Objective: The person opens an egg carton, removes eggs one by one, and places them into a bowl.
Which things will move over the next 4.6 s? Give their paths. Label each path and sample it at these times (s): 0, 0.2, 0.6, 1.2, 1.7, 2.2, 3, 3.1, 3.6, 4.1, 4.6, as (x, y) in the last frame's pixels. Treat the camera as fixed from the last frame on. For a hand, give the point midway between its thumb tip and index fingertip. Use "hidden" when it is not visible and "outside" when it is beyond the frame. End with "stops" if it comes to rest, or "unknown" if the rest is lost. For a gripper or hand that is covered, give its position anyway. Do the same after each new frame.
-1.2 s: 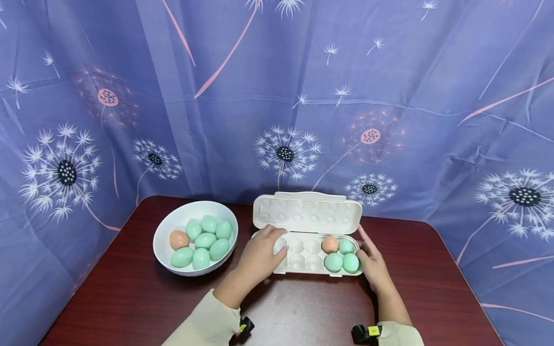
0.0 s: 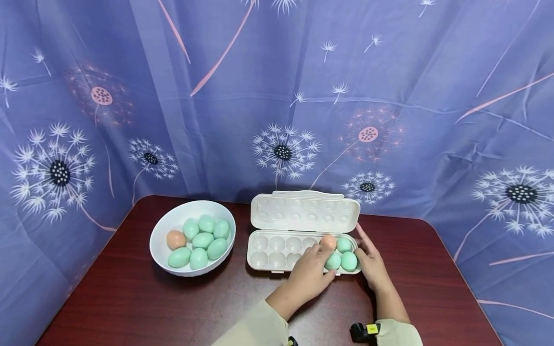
mint green egg: (333, 260) (333, 260) (333, 260) (332, 260) (332, 260) (331, 259) (322, 248) (319, 247) (293, 240) (262, 225) (240, 217)
left hand: (337, 261) (338, 259) (338, 257) (337, 257) (336, 258) (336, 258) (328, 248) (325, 247) (299, 239) (267, 223) (243, 215)

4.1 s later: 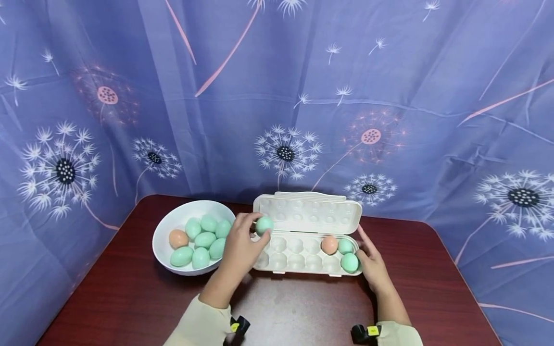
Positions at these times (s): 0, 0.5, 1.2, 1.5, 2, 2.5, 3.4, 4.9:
mint green egg: (264, 225) (242, 217) (223, 220) (224, 223) (226, 227) (226, 233) hidden (225, 237)
left hand: (269, 224) (246, 215) (227, 216) (228, 220) (230, 224) (230, 231) (253, 219) (320, 240)

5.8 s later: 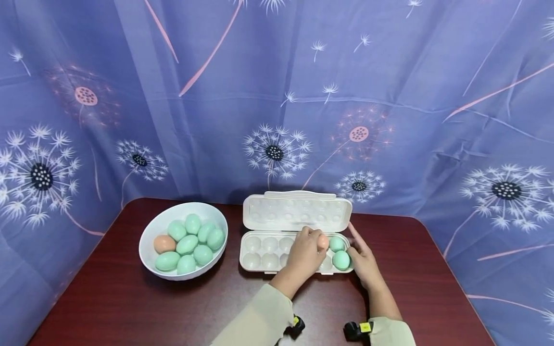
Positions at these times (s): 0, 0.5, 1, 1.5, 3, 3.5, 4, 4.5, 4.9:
brown egg: (322, 242) (323, 245) (323, 244) (317, 239) (256, 227) (224, 216) (208, 218) (205, 222) (204, 223)
left hand: (326, 243) (326, 245) (325, 245) (321, 240) (262, 227) (229, 215) (211, 216) (209, 218) (208, 219)

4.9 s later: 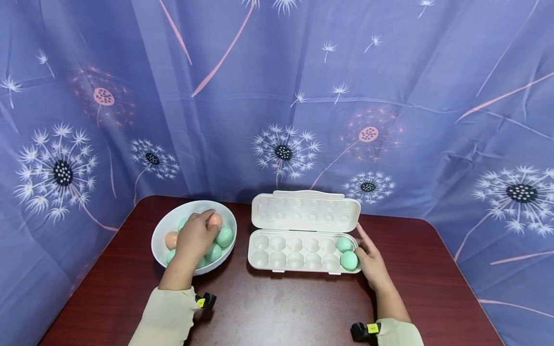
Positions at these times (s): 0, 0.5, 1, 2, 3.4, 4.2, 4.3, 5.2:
brown egg: (214, 221) (212, 225) (210, 228) (207, 234) stops
left hand: (217, 217) (216, 220) (215, 222) (213, 221) (293, 242) (340, 259) (344, 259) (354, 258)

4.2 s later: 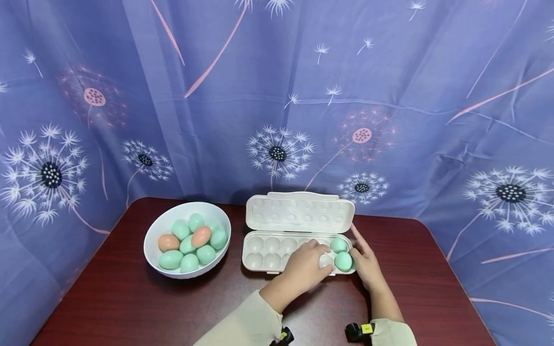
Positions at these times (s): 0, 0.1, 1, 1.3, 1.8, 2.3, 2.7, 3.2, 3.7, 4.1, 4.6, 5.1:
mint green egg: (343, 260) (343, 260) (344, 260) (345, 261) (344, 261) (345, 259) (343, 255) (332, 247) (302, 237) (279, 229) (244, 223) (210, 213)
left hand: (335, 259) (339, 260) (348, 259) (348, 260) (348, 260) (349, 259) (348, 256) (337, 248) (308, 236) (285, 229) (249, 222) (213, 211)

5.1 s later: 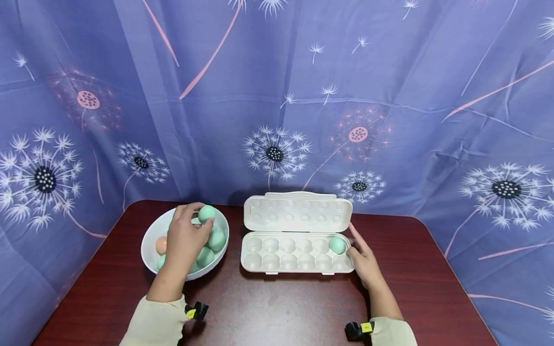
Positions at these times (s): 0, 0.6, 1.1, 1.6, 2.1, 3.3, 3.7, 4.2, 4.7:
mint green egg: (207, 214) (192, 213) (197, 215) (202, 215) (204, 217) hidden (204, 217) stops
left hand: (211, 213) (195, 212) (199, 213) (205, 213) (205, 214) (224, 207) (258, 217) (297, 238) (322, 247)

